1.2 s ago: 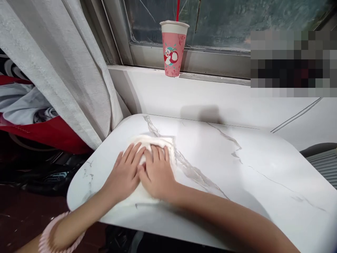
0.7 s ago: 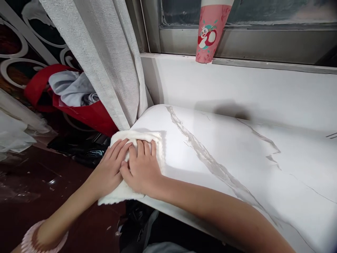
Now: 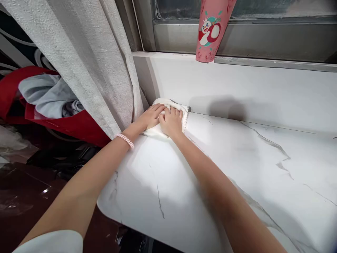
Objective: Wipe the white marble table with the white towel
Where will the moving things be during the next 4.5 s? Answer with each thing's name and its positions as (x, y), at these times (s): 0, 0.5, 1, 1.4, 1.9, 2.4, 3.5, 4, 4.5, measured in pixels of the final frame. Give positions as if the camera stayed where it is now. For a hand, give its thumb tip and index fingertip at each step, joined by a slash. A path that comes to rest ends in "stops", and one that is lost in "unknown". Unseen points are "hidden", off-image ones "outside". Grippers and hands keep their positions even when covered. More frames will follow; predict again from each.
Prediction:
white towel: (165, 119) (168, 117) (151, 143) (145, 199) (176, 143) (201, 124) (207, 204) (218, 134) (225, 129)
left hand: (162, 116)/(166, 109) (166, 114)/(169, 106) (149, 142)/(149, 128) (142, 192)/(144, 165) (173, 141)/(175, 128) (198, 122)/(200, 113) (197, 194)/(204, 170) (219, 130)/(218, 120) (226, 124)/(225, 116)
right hand: (162, 114)/(164, 110) (165, 112)/(168, 108) (147, 141)/(149, 131) (142, 200)/(143, 172) (175, 141)/(175, 130) (202, 121)/(199, 116) (206, 211)/(204, 178) (221, 129)/(215, 122) (229, 124)/(224, 118)

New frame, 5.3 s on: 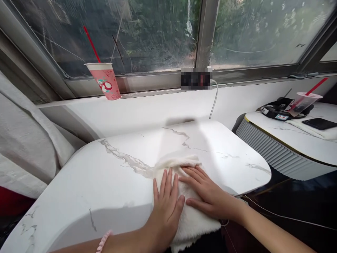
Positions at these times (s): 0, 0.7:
white towel: (184, 202) (182, 147)
right hand: (185, 202)/(176, 178) (176, 136)/(174, 138)

